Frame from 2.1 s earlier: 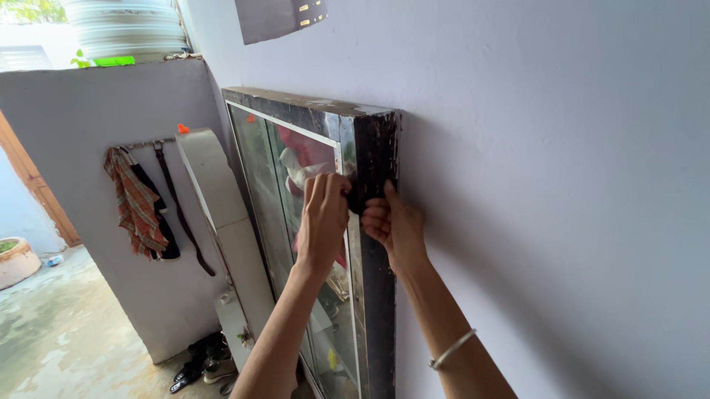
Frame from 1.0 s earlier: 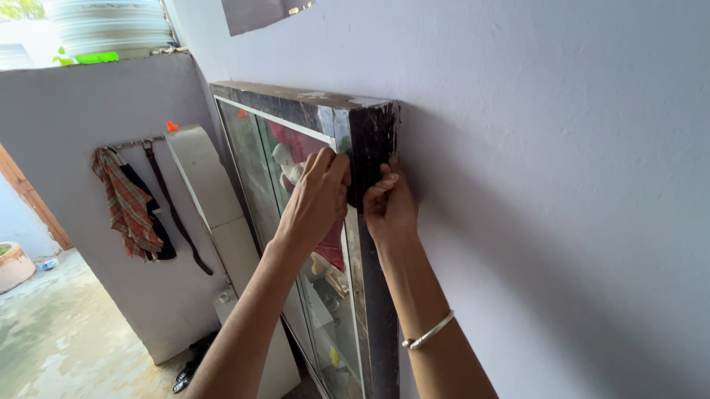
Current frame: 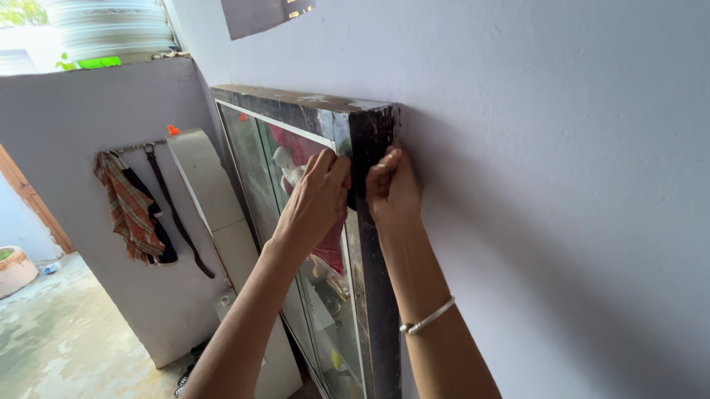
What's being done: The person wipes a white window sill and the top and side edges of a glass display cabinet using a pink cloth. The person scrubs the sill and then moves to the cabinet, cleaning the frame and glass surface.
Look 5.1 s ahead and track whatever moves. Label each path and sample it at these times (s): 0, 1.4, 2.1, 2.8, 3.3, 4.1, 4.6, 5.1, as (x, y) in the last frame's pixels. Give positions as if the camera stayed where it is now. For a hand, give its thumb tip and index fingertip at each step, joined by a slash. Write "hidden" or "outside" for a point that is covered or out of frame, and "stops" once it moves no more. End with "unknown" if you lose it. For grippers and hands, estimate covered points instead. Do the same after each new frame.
right hand: (399, 148)/(394, 151) (399, 122)/(394, 127) (396, 156)/(387, 158) (397, 149)/(391, 151) (393, 139)/(389, 140) (398, 131)/(391, 137) (396, 119)/(391, 125) (391, 123)/(385, 131)

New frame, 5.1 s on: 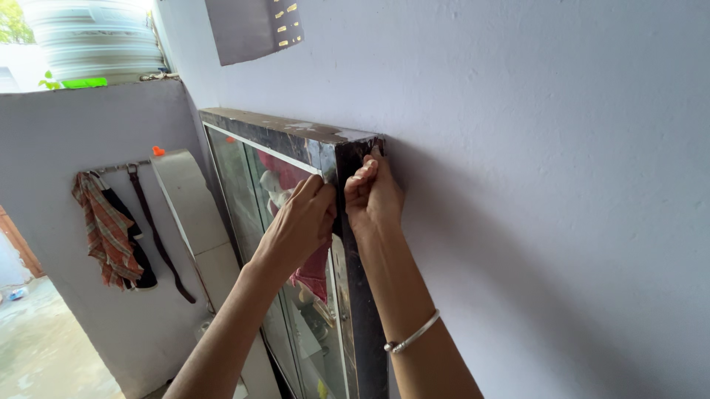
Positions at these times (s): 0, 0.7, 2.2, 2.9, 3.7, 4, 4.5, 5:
pink cloth: (314, 274) (316, 278) (451, 218) (533, 235) (533, 246) (525, 221) (520, 233) (519, 282)
dark green scrub pad: (330, 180) (330, 183) (412, 182) (482, 199) stops
left hand: (328, 225)/(329, 206) (328, 226)/(330, 210) (426, 194)/(400, 165) (506, 233)/(477, 193) (503, 234)/(476, 197) (506, 236)/(480, 198) (501, 232)/(473, 195) (496, 235)/(477, 194)
right hand: (379, 149)/(373, 156) (381, 144)/(370, 154) (470, 210)/(473, 191) (545, 249)/(548, 213) (546, 243)/(550, 214) (533, 219)/(532, 200) (536, 233)/(532, 216) (527, 287)/(521, 275)

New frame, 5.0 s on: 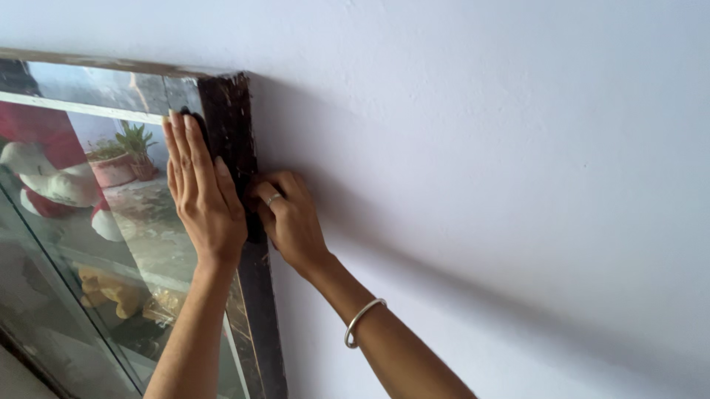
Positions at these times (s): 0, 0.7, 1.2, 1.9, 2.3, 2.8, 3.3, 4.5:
pink cloth: (253, 199) (265, 236) (259, 237) (245, 187) (233, 169) (217, 118) (225, 193) (220, 186)
dark green scrub pad: (193, 123) (191, 121) (189, 122) (177, 123) (177, 121) (172, 121) (151, 122) (154, 117)
left hand: (216, 158)/(188, 118) (216, 156)/(186, 117) (213, 158)/(183, 116) (201, 156)/(169, 117) (203, 158)/(170, 117) (197, 159)/(164, 118) (185, 160)/(144, 119) (185, 155)/(145, 113)
right hand: (261, 202)/(253, 192) (253, 185)/(248, 193) (246, 177)/(242, 181) (264, 153)/(262, 153) (230, 179)/(225, 163) (224, 128)/(215, 114) (234, 202)/(222, 187) (232, 198)/(221, 180)

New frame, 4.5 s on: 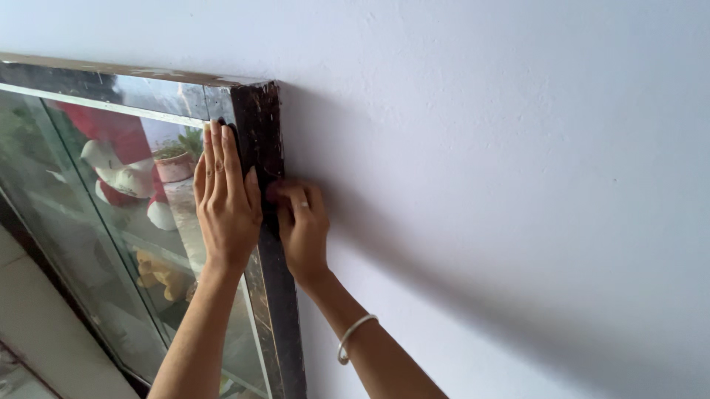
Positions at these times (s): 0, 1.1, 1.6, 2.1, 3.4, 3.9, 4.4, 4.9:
pink cloth: (275, 194) (285, 234) (291, 233) (298, 243) (318, 228) (319, 225) (320, 227) (314, 202)
dark green scrub pad: (227, 132) (234, 134) (228, 135) (241, 138) (264, 142) (263, 147) (262, 144) (256, 144)
left hand: (249, 165)/(221, 129) (256, 168)/(228, 131) (252, 170)/(223, 133) (264, 174)/(236, 136) (284, 176)/(260, 139) (282, 181)/(259, 144) stops
right hand: (284, 205)/(276, 189) (296, 169)/(282, 197) (293, 167)/(296, 184) (301, 174)/(297, 183) (329, 168)/(313, 162) (323, 164)/(317, 168) (321, 160)/(314, 170) (323, 143)/(310, 145)

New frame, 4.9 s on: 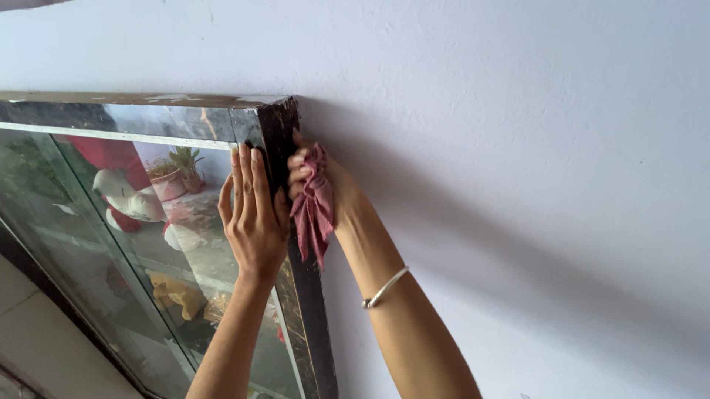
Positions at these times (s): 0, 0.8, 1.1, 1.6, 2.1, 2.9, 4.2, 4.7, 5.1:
pink cloth: (313, 202) (297, 198) (292, 196) (284, 199) (251, 122) (250, 164) (264, 236) (258, 244) (271, 237)
dark green scrub pad: (253, 152) (240, 152) (236, 153) (232, 148) (227, 149) (218, 162) (203, 146) (198, 144) (197, 142)
left hand: (276, 184)/(252, 150) (259, 182)/(237, 150) (258, 181)/(234, 150) (251, 180)/(229, 146) (241, 184)/(222, 147) (251, 215)/(216, 161) (246, 234)/(206, 148) (217, 203)/(197, 145) (236, 229)/(198, 144)
right hand: (316, 144)/(304, 146) (292, 134)/(285, 147) (283, 133)/(282, 151) (294, 168)/(284, 171) (260, 136)/(257, 120) (265, 177)/(253, 159) (268, 194)/(256, 209) (265, 185)/(243, 215) (256, 189)/(252, 212)

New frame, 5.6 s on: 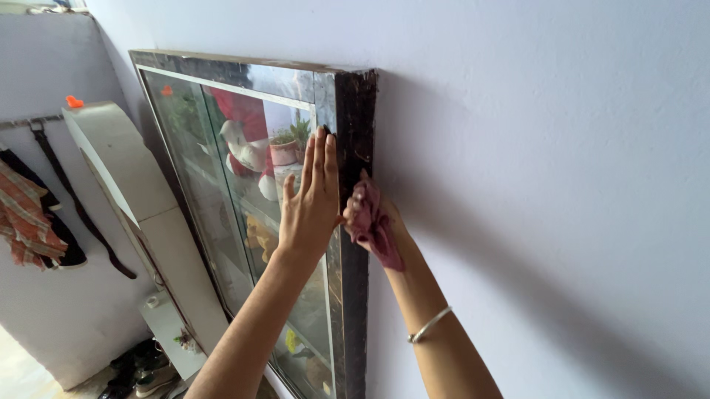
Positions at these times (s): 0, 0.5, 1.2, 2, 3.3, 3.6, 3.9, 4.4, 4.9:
pink cloth: (373, 222) (373, 214) (371, 219) (378, 191) (381, 187) (381, 183) (373, 200) (383, 190) (380, 190)
right hand: (369, 173)/(363, 193) (371, 167)/(365, 181) (371, 172)/(361, 178) (377, 149)/(372, 162) (381, 143)/(375, 154) (382, 141)/(375, 149) (378, 154)/(364, 167) (378, 145)/(383, 158) (376, 147)/(374, 157)

